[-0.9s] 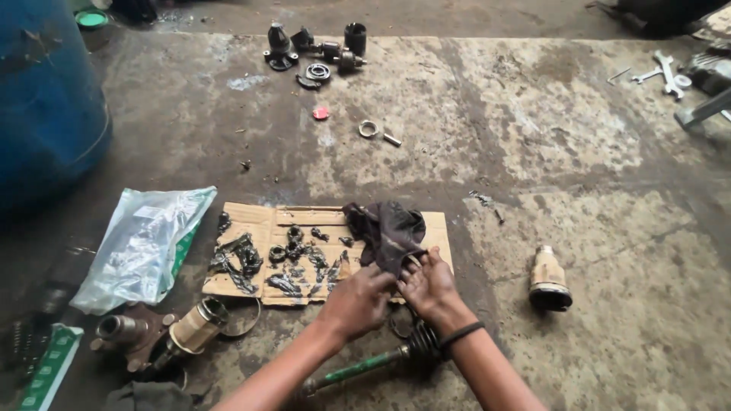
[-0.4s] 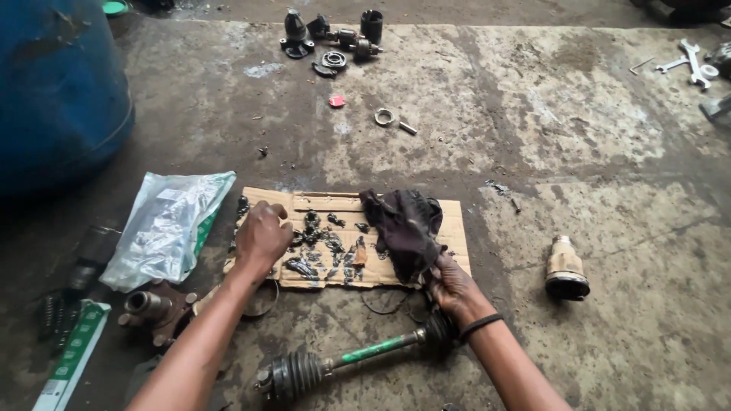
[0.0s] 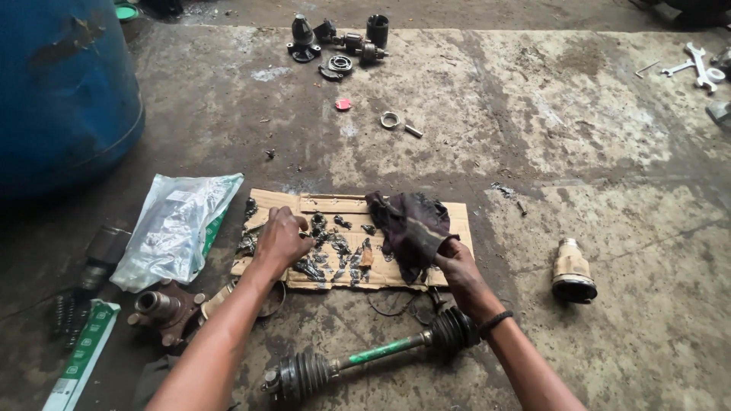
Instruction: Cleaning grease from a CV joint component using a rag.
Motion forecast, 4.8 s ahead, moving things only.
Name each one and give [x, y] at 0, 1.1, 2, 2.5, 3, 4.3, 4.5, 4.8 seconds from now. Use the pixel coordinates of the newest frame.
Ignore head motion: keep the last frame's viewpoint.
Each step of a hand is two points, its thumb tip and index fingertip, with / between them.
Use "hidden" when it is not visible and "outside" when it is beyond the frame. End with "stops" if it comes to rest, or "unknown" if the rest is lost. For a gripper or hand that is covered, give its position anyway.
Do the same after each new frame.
left hand: [310, 241]/[303, 228] [304, 236]/[308, 238] [308, 234]/[312, 240] [323, 228]/[318, 226] [407, 266]/[419, 242] [397, 252]/[399, 242] [390, 240]/[390, 224] [395, 235]/[399, 213]
right hand: [424, 249]/[419, 237] [423, 263]/[424, 236] [425, 259]/[421, 243] [424, 259]/[425, 239] [425, 248]/[420, 238] [436, 239]/[436, 228] stops

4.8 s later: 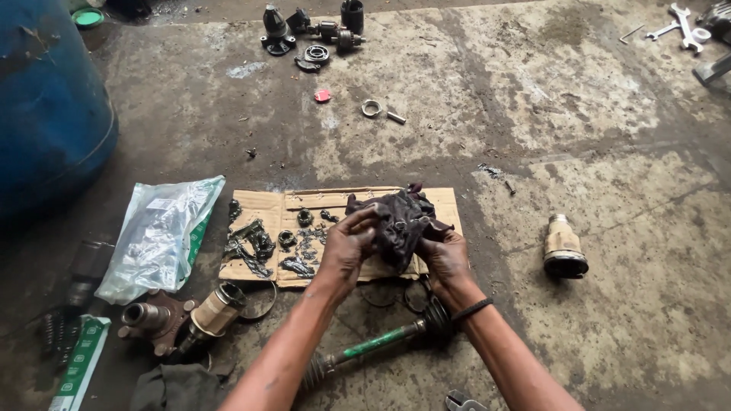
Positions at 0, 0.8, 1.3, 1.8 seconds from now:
left hand: [375, 231]/[378, 208] [395, 241]/[397, 213] [378, 234]/[388, 221] [371, 227]/[375, 222]
right hand: [414, 236]/[416, 220] [425, 228]/[426, 220] [420, 231]/[413, 218] [396, 236]/[397, 227]

